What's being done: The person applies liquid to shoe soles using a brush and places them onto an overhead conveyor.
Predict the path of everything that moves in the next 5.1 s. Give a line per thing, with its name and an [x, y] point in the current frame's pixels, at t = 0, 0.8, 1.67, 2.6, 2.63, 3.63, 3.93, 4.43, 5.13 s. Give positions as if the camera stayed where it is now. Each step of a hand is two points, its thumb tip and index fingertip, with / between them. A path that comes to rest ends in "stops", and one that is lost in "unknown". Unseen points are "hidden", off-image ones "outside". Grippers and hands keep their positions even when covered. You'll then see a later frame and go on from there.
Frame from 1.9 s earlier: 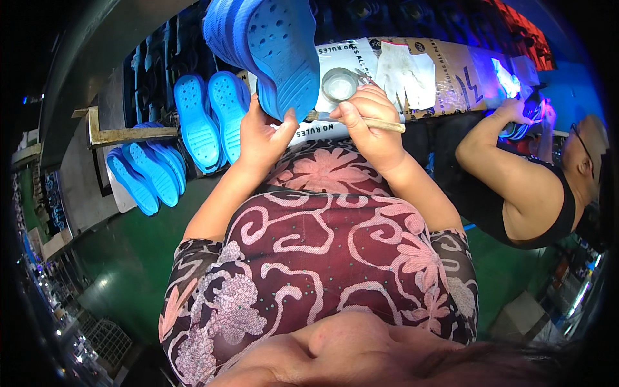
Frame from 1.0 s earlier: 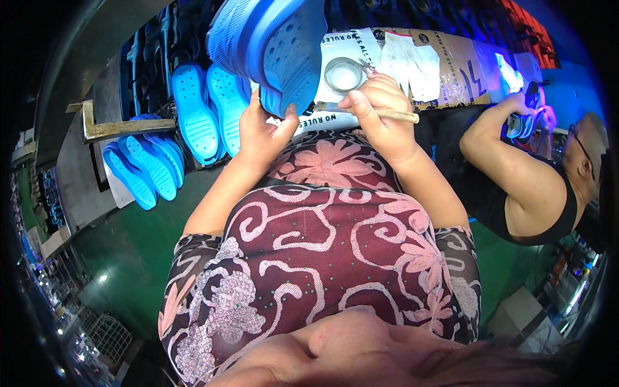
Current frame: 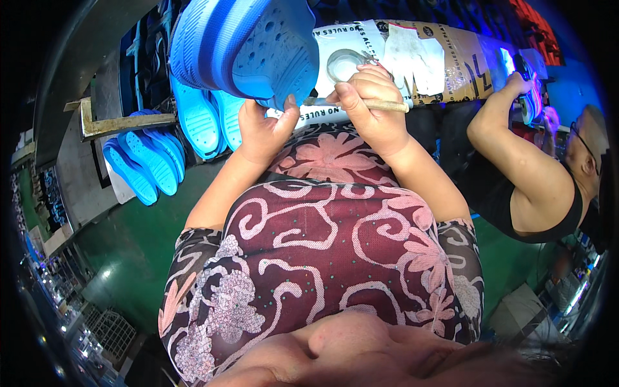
wooden-handled brush: [358, 104] [372, 106] [415, 98] [414, 102] [409, 101] [367, 93] [358, 91] [357, 85] [308, 104]
blue shoe sole: [261, 52] [272, 53] [275, 78] hidden hidden hidden hidden hidden hidden
blue shoe sole: [197, 114] [197, 114] [197, 114] [197, 114] [197, 114] [197, 114] [154, 123] [128, 118] [188, 61]
left hand: [294, 102]/[275, 81] [290, 102]/[281, 78] [286, 96]/[285, 90] unknown
right hand: [339, 88]/[341, 102] [350, 92]/[358, 100] [423, 80]/[404, 87] [422, 86]/[405, 93] [419, 87]/[402, 93] [372, 73]/[358, 85] [362, 70]/[350, 82] [358, 63]/[343, 78] [282, 90]/[286, 102]

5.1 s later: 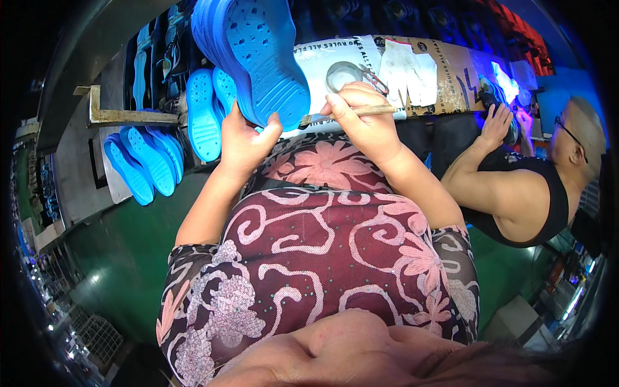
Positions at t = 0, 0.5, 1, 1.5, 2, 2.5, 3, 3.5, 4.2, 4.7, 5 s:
wooden-handled brush: [350, 113] [352, 115] [351, 122] [347, 123] [358, 126] [402, 116] [408, 121] [390, 113] [389, 113] [386, 108] [364, 109]
blue shoe sole: [263, 61] [267, 68] [270, 71] [266, 70] [297, 85] [260, 18] hidden hidden hidden hidden hidden
blue shoe sole: [225, 91] [225, 91] [225, 91] [225, 91] [225, 91] [225, 91] [225, 91] [225, 91] [241, 108] [229, 98] [277, 69]
left hand: [275, 114]/[263, 90] [277, 119]/[265, 96] [282, 119]/[271, 99] [284, 117]/[274, 100] [289, 117]/[290, 99] [279, 95]/[264, 60] unknown
right hand: [331, 99]/[331, 110] [334, 99]/[334, 111] [332, 109]/[336, 118] [327, 111]/[336, 118] [325, 111]/[336, 117] [383, 99]/[379, 110] [405, 103]/[394, 113] [389, 98]/[376, 106] [380, 100]/[370, 110] [384, 90]/[372, 104] [349, 93]/[345, 108]

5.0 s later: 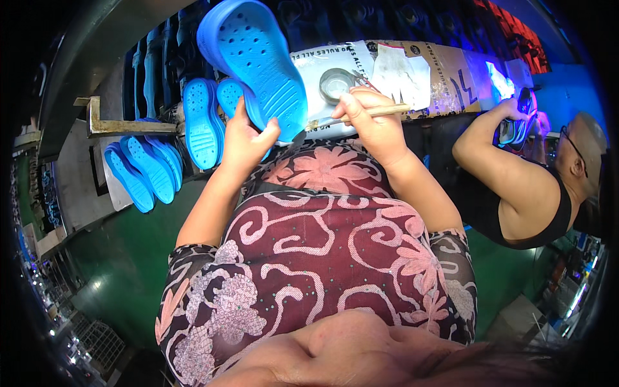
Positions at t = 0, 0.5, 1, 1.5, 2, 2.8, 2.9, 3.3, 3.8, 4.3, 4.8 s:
wooden-handled brush: [360, 115] [351, 122] [347, 131] [347, 129] [352, 125] [409, 129] [420, 129] [388, 123] [368, 114] [381, 121] [350, 110]
blue shoe sole: [261, 72] [268, 73] [262, 74] [251, 73] [247, 78] [450, 80] [528, 59] hidden hidden hidden hidden
blue shoe sole: [201, 123] [201, 123] [201, 123] [201, 123] [201, 123] [201, 123] [201, 123] [201, 123] [192, 126] [191, 115] [246, 59]
left hand: [274, 120]/[260, 94] [281, 120]/[264, 90] [281, 117]/[263, 93] [282, 117]/[264, 95] [280, 119]/[272, 102] [356, 118]/[364, 67] [445, 57]/[442, 34] outside [183, 141]/[167, 129] [188, 138]/[196, 130] [266, 116]/[252, 97]
right hand: [343, 99]/[340, 115] [332, 111]/[336, 123] [330, 121]/[336, 130] [330, 115]/[335, 123] [334, 111]/[340, 121] [396, 112]/[388, 122] [404, 113]/[395, 119] [388, 106]/[377, 115] [364, 100]/[353, 110] [377, 104]/[365, 116] [338, 92]/[336, 108]

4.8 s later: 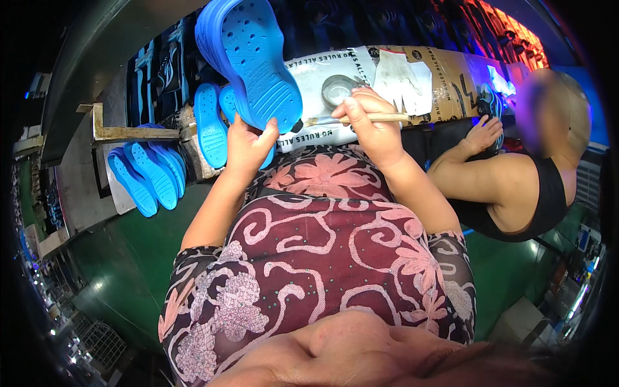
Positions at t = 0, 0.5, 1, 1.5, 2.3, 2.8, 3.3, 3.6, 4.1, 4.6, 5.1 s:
wooden-handled brush: [356, 118] [356, 124] [352, 133] [352, 129] [381, 124] [404, 134] [406, 134] [386, 127] [391, 129] [357, 91] [364, 89]
blue shoe sole: [256, 66] [270, 74] [266, 77] [250, 77] [243, 53] [494, 45] hidden hidden hidden hidden hidden
blue shoe sole: [232, 104] [232, 104] [232, 104] [232, 104] [232, 104] [232, 104] [232, 104] [232, 104] [242, 124] [220, 113] [211, 104]
left hand: [274, 120]/[260, 101] [283, 125]/[272, 102] [283, 123]/[271, 101] [282, 123]/[273, 102] [281, 107]/[279, 89] [463, 61]/[464, 36] [402, 36]/[404, 29] [234, 151]/[231, 160] [254, 145]/[255, 145] [247, 148]/[241, 139] [239, 141]/[235, 133]
right hand: [346, 101]/[343, 115] [338, 112]/[341, 121] [338, 119]/[340, 130] [336, 115]/[334, 126] [372, 109]/[367, 119] [403, 119]/[392, 127] [409, 118]/[394, 125] [386, 112]/[372, 122] [392, 114]/[379, 125] [348, 84]/[349, 89] [350, 81]/[349, 87]

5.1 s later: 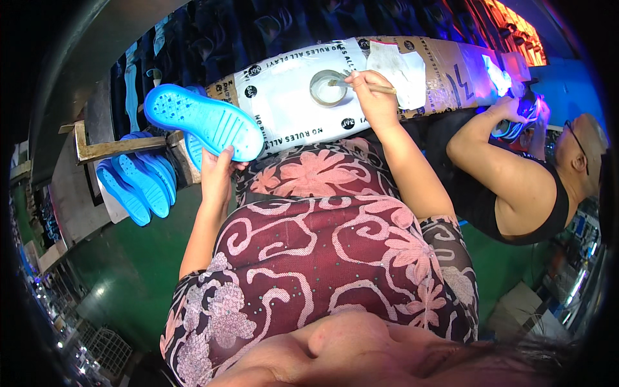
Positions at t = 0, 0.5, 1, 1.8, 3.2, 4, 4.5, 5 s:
wooden-handled brush: [364, 86] [375, 90] [343, 123] [343, 124] [345, 138] [394, 123] [388, 118] [357, 114]
blue shoe sole: [205, 122] [203, 145] [241, 93] [248, 99] [280, 109] outside hidden hidden
blue shoe sole: [194, 151] [194, 151] [194, 151] [194, 151] [194, 151] [194, 151] [194, 151] [180, 134]
left hand: [231, 146]/[227, 137] [247, 123]/[238, 111] [271, 119]/[256, 96] [273, 125]/[257, 104] [290, 135]/[279, 110] outside [267, 20]/[277, 8] [182, 162]/[164, 152]
right hand: [349, 78]/[347, 84] [373, 76]/[361, 83] [325, 110]/[325, 119] [323, 114]/[327, 121] [313, 127]/[321, 130] [392, 108]/[382, 117] [385, 103]/[374, 111] [350, 99]/[340, 111]

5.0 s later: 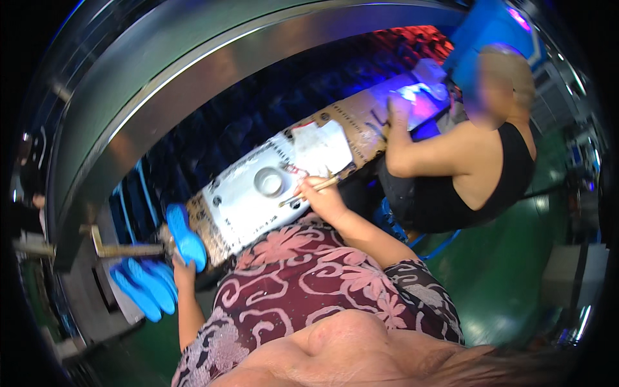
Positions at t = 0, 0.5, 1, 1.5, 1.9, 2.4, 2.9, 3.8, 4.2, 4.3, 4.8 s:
wooden-handled brush: [309, 192] [312, 186] [282, 200] [285, 198] [277, 207] [277, 205] [277, 205] [334, 192] [331, 191] [328, 191] [223, 204]
blue shoe sole: [186, 237] [173, 215] [205, 183] [210, 185] [203, 189] [202, 191] [202, 193] [328, 97] outside hidden hidden
left hand: [191, 261]/[174, 253] [192, 237]/[191, 233] [233, 217]/[221, 206] [236, 218]/[223, 205] [237, 217]/[222, 206] [237, 217]/[227, 208] [235, 218]/[226, 209] [308, 125]/[321, 108] [324, 45]/[349, 51] [272, 109]/[291, 100] [128, 295]/[124, 298]
right hand: [300, 183]/[297, 194] [307, 174]/[304, 188] [267, 192]/[271, 202] [268, 194]/[274, 202] [263, 203]/[269, 209] [261, 200]/[267, 207] [263, 197]/[270, 205] [331, 178]/[324, 190] [329, 178]/[322, 190] [325, 179]/[317, 190] [209, 200]/[210, 210]

